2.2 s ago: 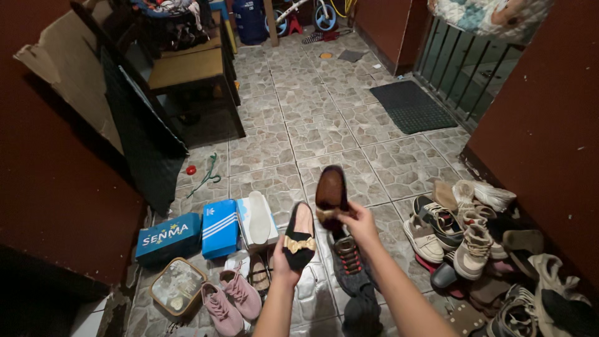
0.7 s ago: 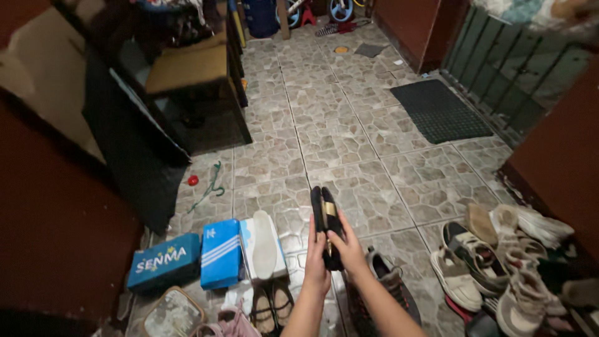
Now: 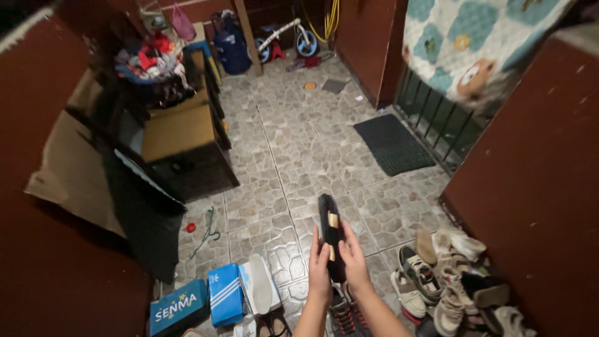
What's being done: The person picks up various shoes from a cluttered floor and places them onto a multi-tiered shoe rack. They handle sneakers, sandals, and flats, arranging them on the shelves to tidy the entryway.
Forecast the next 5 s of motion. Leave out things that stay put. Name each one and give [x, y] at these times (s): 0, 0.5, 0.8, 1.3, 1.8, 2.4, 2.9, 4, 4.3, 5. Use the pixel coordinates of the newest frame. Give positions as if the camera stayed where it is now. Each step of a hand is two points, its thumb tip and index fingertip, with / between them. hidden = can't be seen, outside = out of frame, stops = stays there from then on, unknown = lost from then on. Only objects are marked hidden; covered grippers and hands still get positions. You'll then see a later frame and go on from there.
black flat with gold bow: [325, 236] [361, 218] [418, 213] outside outside outside hidden hidden hidden hidden
black flat with gold bow: [335, 238] [387, 222] [484, 219] outside outside hidden hidden hidden hidden hidden
left hand: [326, 246]/[317, 228] [362, 230]/[356, 202] [399, 212]/[405, 186] outside/[593, 201] outside outside unknown
right hand: [341, 242]/[344, 223] [383, 229]/[388, 205] [471, 221]/[458, 203] outside outside unknown

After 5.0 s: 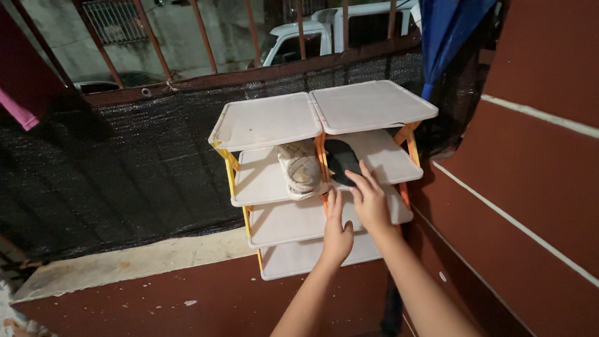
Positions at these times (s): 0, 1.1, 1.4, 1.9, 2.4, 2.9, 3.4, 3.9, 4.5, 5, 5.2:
left hand: [347, 226]/[339, 190] [318, 242]/[313, 214] [250, 282]/[227, 260] outside outside outside outside outside outside outside outside
right hand: [352, 187]/[348, 172] [322, 212]/[332, 187] [256, 262]/[262, 230] outside outside outside outside outside outside outside outside

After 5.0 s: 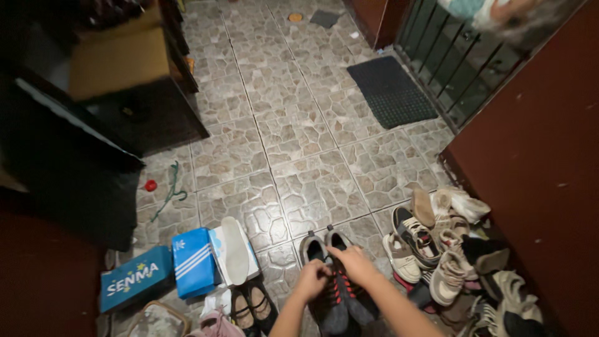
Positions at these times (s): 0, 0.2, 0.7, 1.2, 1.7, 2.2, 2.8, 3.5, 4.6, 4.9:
gray sneaker with red eyelets: [323, 286] [317, 287] [314, 304] [279, 312] hidden hidden outside outside outside outside
gray sneaker with red eyelets: [352, 281] [351, 278] [367, 279] [378, 294] outside outside outside outside outside outside
left hand: [323, 279]/[327, 275] [315, 267]/[320, 265] [310, 244]/[298, 222] [232, 253]/[264, 238] outside/[152, 333] outside/[128, 312] [190, 318]/[151, 244] [267, 275]/[260, 230] [533, 245]/[500, 225] outside/[594, 250]
right hand: [344, 263]/[330, 248] [343, 258]/[324, 246] [332, 239]/[324, 228] [325, 213]/[314, 206] [146, 309]/[140, 278] outside/[257, 236] outside/[301, 213] outside/[407, 225] outside outside

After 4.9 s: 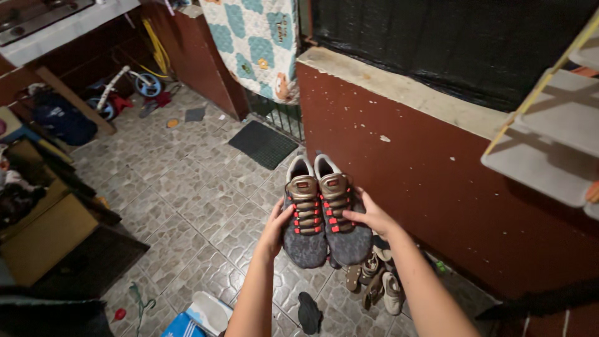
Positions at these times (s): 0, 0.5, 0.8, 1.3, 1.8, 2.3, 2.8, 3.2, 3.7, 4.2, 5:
gray sneaker with red eyelets: [303, 213] [339, 215] [358, 216] [404, 216] [458, 200] [489, 199] [501, 193] [505, 181] [498, 180] [488, 182] [573, 192]
gray sneaker with red eyelets: [341, 212] [374, 221] [397, 228] [442, 239] [489, 237] [517, 238] [524, 231] [515, 223] [519, 215] [501, 219] [509, 192]
left hand: [291, 207]/[289, 195] [329, 203]/[335, 197] [350, 204]/[358, 198] [394, 197]/[406, 207] [419, 189]/[441, 195] [449, 189]/[471, 195] [455, 184]/[476, 188] [450, 189]/[485, 193] [456, 192]/[486, 202] [447, 197]/[465, 207] [493, 207]/[465, 198]
right hand: [344, 214]/[350, 188] [389, 188]/[394, 194] [410, 191]/[431, 180] [472, 203]/[473, 201] [535, 215]/[530, 215] [574, 219]/[569, 219] [580, 218]/[578, 218] [567, 215]/[579, 216] [584, 203]/[574, 171] [557, 199]/[547, 187] [552, 212]/[571, 208]

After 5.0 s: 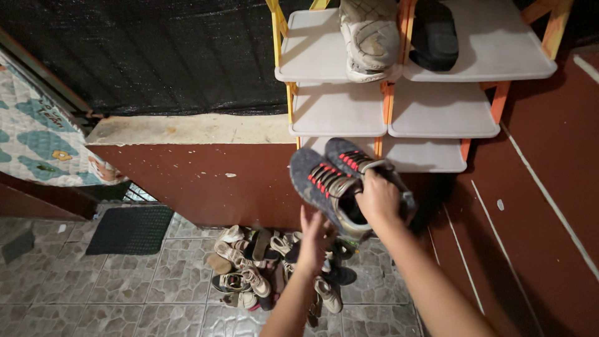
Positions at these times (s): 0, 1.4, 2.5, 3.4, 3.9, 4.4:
gray sneaker with red eyelets: [327, 189] [323, 170] [323, 170] [323, 163] stops
left hand: [316, 215]/[303, 208] [333, 185]/[311, 167] [324, 179]/[309, 164] [327, 193]/[314, 156] [322, 201]/[317, 173] [326, 214]/[326, 189]
right hand: [360, 190]/[368, 180] [350, 194]/[346, 164] [345, 191]/[372, 168] [344, 180]/[355, 162] [341, 189]/[363, 166] [345, 206]/[350, 181]

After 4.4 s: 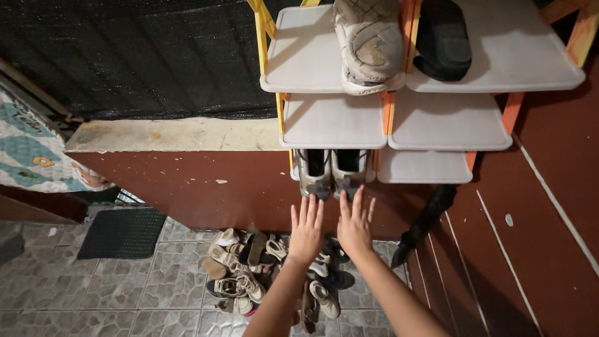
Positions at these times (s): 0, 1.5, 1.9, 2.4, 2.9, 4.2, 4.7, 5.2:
left hand: [319, 227]/[319, 200] [330, 189]/[309, 166] [322, 186]/[305, 158] [324, 186]/[296, 162] [326, 211]/[324, 182] outside outside outside
right hand: [340, 217]/[344, 191] [336, 189]/[356, 167] [335, 188]/[355, 163] [334, 188]/[352, 161] [342, 207]/[341, 175] outside/[156, 330] outside outside

